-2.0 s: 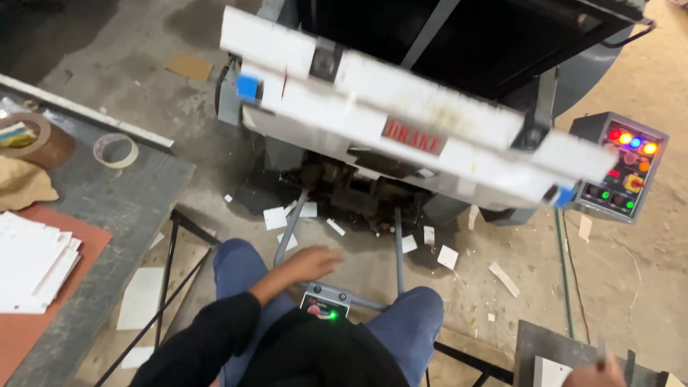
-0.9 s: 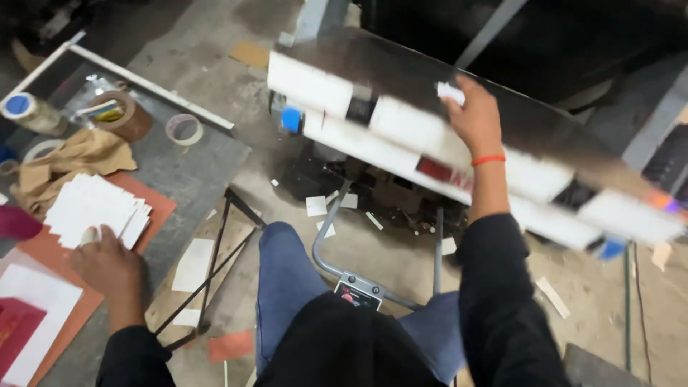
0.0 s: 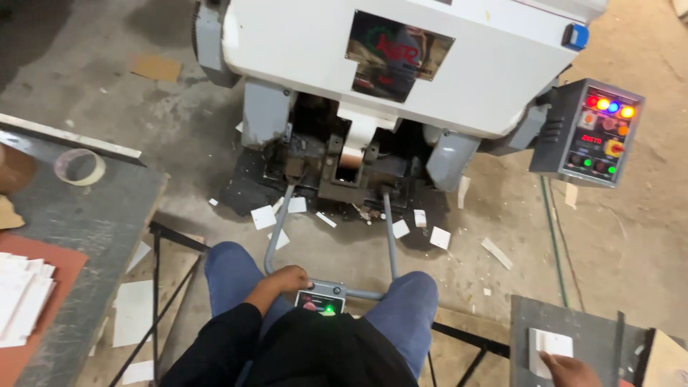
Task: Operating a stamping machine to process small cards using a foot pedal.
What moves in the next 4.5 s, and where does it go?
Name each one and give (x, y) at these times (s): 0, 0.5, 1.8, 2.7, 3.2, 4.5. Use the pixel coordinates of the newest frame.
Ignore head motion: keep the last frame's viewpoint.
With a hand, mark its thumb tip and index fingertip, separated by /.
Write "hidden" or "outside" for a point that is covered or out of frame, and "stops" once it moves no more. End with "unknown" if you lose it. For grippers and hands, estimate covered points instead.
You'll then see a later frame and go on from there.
small white card: (541, 344) (578, 349) hidden hidden (359, 96) hidden
left hand: (310, 285)/(306, 282) (306, 267)/(313, 265) (32, 317)/(20, 306) (307, 275)/(306, 266) (331, 244)/(324, 245) (129, 271)/(125, 262)
right hand: (540, 350)/(551, 354) (578, 354)/(582, 347) (385, 160)/(388, 150) (551, 352)/(557, 360) unknown

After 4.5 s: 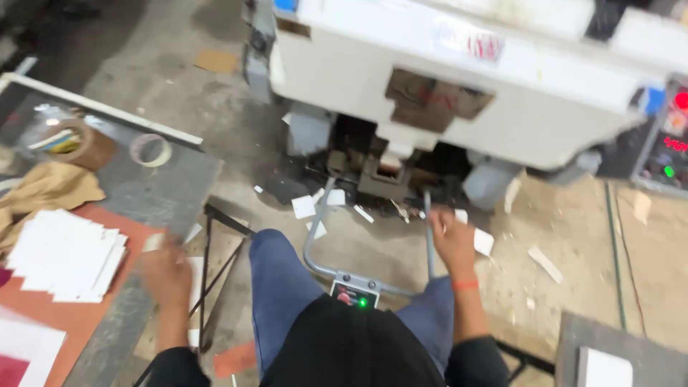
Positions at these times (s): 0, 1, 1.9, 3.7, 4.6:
small white card: hidden (615, 351) (389, 155) hidden (74, 261)
small white card: hidden hidden (597, 351) hidden (398, 138)
left hand: (179, 249)/(175, 240) (345, 249)/(348, 243) (255, 246)/(257, 233) (360, 248)/(365, 246) (103, 274)/(97, 259)
right hand: (436, 213)/(437, 212) (611, 366)/(612, 370) (391, 172)/(386, 160) (568, 241)/(565, 229) (391, 152)/(397, 143)

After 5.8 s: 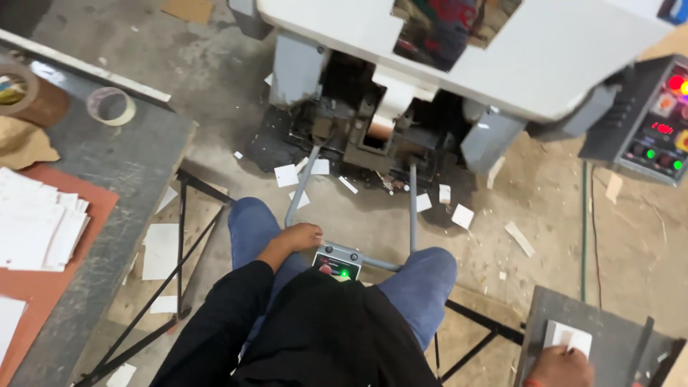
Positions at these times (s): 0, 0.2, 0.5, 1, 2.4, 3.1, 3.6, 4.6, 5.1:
small white card: hidden hidden (409, 41) (351, 191) hidden hidden hidden hidden hidden
small white card: (571, 340) (562, 343) (626, 324) (379, 147) hidden (412, 58) (354, 184) hidden hidden
small white card: hidden hidden (561, 343) (561, 343) (566, 340) (461, 231) (378, 143) hidden hidden
small white card: hidden hidden hidden hidden hidden (570, 341) (570, 341) (570, 341) (588, 335)
left hand: (321, 244)/(319, 237) (319, 242)/(320, 235) (360, 213)/(363, 212) (336, 228)/(347, 198) (320, 239)/(316, 234) (360, 234)/(364, 229) (344, 235)/(353, 193) (275, 229)/(275, 216) (320, 241)/(317, 234)
right hand: (557, 350)/(560, 357) (551, 357)/(553, 354) (603, 347)/(603, 337) (386, 168)/(379, 151) (555, 343)/(563, 344) unknown

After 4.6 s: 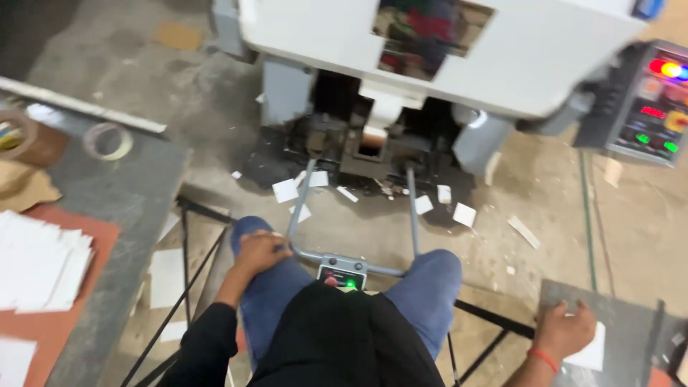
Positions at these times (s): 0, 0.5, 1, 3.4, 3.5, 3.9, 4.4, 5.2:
small white card: (586, 345) (603, 336) (669, 326) hidden hidden (366, 160) (104, 219) hidden
small white card: hidden hidden (587, 337) hidden hidden (414, 162) (394, 115) hidden
left hand: (280, 249)/(279, 235) (326, 256)/(323, 248) (357, 237)/(355, 229) (325, 252)/(329, 247) (344, 243)/(349, 237) (392, 193)/(390, 161) (120, 246)/(114, 233) (333, 259)/(337, 249)
right hand: (556, 299)/(565, 301) (581, 338)/(584, 345) (626, 336)/(631, 325) unknown

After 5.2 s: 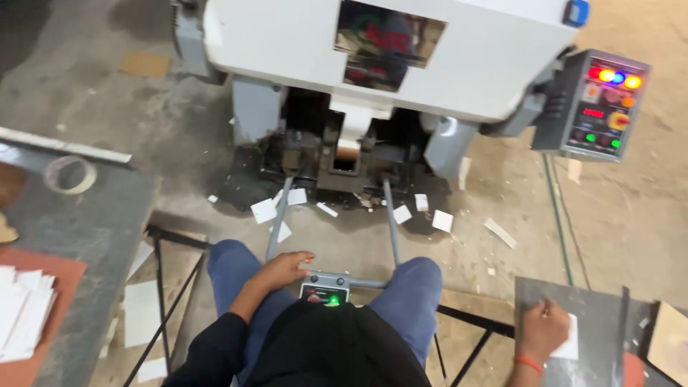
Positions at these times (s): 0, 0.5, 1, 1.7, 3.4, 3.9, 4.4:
small white card: hidden hidden (360, 89) (111, 258) hidden hidden hidden
small white card: (563, 336) (567, 323) (603, 276) (342, 148) hidden (320, 211) outside
small white card: hidden hidden (548, 330) (548, 330) (614, 317) (347, 173) (351, 94)
left hand: (305, 274)/(309, 263) (305, 261)/(304, 254) (357, 223)/(358, 220) (119, 275)/(113, 264) (311, 257)/(316, 245) (335, 248)/(334, 212) (19, 318)/(13, 303)
right hand: (529, 299)/(534, 305) (553, 330)/(558, 336) (585, 307)/(583, 297) (352, 158)/(353, 150) (604, 305)/(603, 300) (357, 192)/(348, 179) (348, 110)/(357, 97)

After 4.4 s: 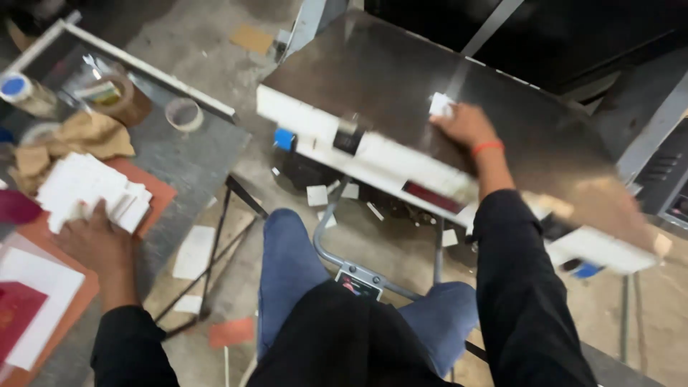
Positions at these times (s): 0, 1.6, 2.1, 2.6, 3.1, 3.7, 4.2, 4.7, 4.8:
small white card: (442, 105) (470, 84) (389, 209) (83, 204) hidden hidden hidden hidden hidden
small white card: hidden outside (414, 171) (454, 102) hidden hidden (467, 94) (385, 209) (335, 218)
small white card: hidden outside outside outside outside outside (515, 287) (411, 176) (415, 172)
left hand: (111, 227)/(110, 214) (395, 257)/(405, 248) (378, 251)/(389, 218) (104, 230)/(98, 220) (278, 229)/(276, 223) (333, 256)/(328, 252) (375, 240)/(378, 234) (371, 252)/(382, 219) (325, 243)/(337, 229)
right hand: (434, 121)/(446, 110) outside (419, 192)/(414, 177) (445, 115)/(455, 109) (585, 367)/(592, 379) outside unknown

